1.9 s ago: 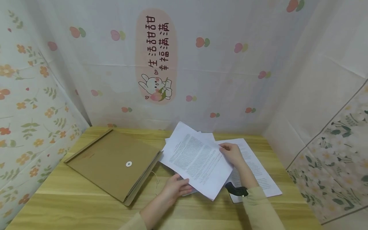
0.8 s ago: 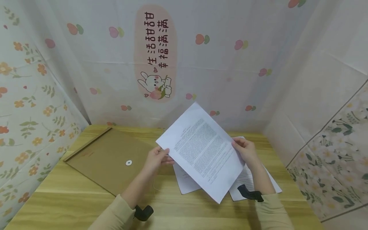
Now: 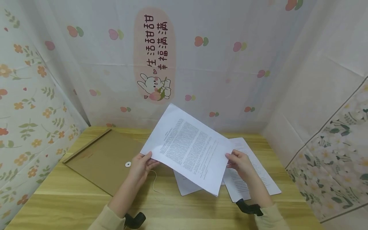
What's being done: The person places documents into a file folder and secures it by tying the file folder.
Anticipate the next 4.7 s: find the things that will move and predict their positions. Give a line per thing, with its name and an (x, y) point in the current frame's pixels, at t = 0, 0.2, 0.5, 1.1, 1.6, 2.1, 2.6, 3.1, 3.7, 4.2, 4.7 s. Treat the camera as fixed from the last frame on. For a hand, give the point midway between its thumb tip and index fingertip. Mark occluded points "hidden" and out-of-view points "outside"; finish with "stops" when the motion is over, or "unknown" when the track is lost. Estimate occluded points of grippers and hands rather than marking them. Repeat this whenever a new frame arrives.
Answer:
white printed document: (189, 148) (187, 150) (185, 154) (183, 175) (185, 182) (183, 186) (181, 186) (179, 181) (172, 179) (166, 179) (155, 182)
left hand: (154, 152) (151, 154) (142, 156) (136, 173) (136, 181) (130, 184) (130, 188) stops
right hand: (227, 155) (221, 160) (220, 162) (217, 177) (220, 183) (220, 186) (216, 188) (214, 182) (208, 183) (196, 183) (179, 183)

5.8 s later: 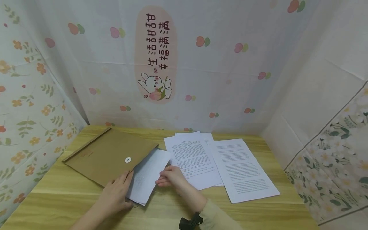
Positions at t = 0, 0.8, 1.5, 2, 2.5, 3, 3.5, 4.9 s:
left hand: (134, 188) (134, 188) (135, 188) (137, 190) (144, 191) (161, 177) (170, 167) (175, 166)
right hand: (161, 175) (150, 170) (146, 169) (146, 172) (157, 172) (192, 165) (214, 163) (216, 163)

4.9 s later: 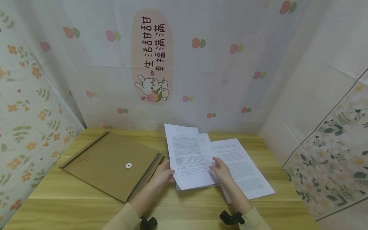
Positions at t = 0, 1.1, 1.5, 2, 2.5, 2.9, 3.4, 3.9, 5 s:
white printed document: (189, 157) (191, 148) (192, 156) (194, 167) (189, 175) (183, 181) (184, 186) (183, 187) (167, 181)
left hand: (174, 167) (175, 163) (161, 152) (160, 158) (153, 164) (145, 170) (139, 185) (135, 187) (137, 192)
right hand: (214, 163) (213, 170) (224, 170) (231, 173) (226, 182) (220, 187) (220, 189) (220, 192) (198, 183)

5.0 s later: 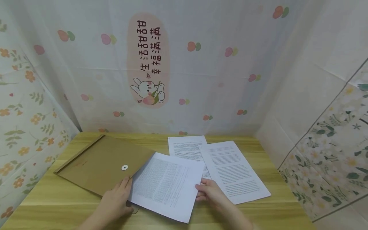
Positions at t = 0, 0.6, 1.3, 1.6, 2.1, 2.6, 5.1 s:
white printed document: (164, 185) (151, 184) (141, 179) (141, 175) (142, 174) hidden hidden
left hand: (133, 196) (133, 195) (134, 197) (135, 198) (134, 199) (141, 200) (209, 176)
right hand: (195, 185) (169, 185) (148, 178) (145, 175) (141, 177) (151, 177) (261, 177)

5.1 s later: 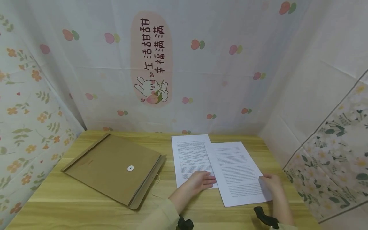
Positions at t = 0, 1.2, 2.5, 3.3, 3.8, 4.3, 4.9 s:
white printed document: (238, 172) (226, 169) (215, 154) (195, 163) (187, 174) (188, 181) (189, 183)
left hand: (213, 175) (211, 168) (174, 151) (157, 160) (150, 168) (143, 185) (142, 188)
right hand: (265, 177) (257, 168) (247, 162) (231, 171) (222, 180) (222, 187) (224, 188)

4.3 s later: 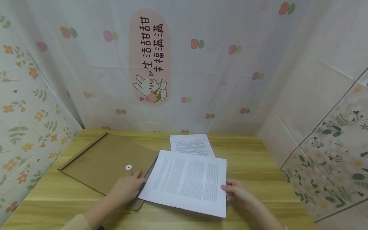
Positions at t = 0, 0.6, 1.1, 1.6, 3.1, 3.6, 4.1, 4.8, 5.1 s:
white printed document: (186, 181) (188, 183) (183, 179) (174, 179) (151, 179) (146, 174) (147, 169) (147, 170) hidden
left hand: (142, 185) (140, 187) (140, 191) (140, 191) (140, 192) (140, 191) (140, 191) (141, 194) (139, 199)
right hand: (221, 186) (222, 187) (217, 185) (202, 185) (158, 181) (148, 177) (145, 174) (149, 174) (158, 172)

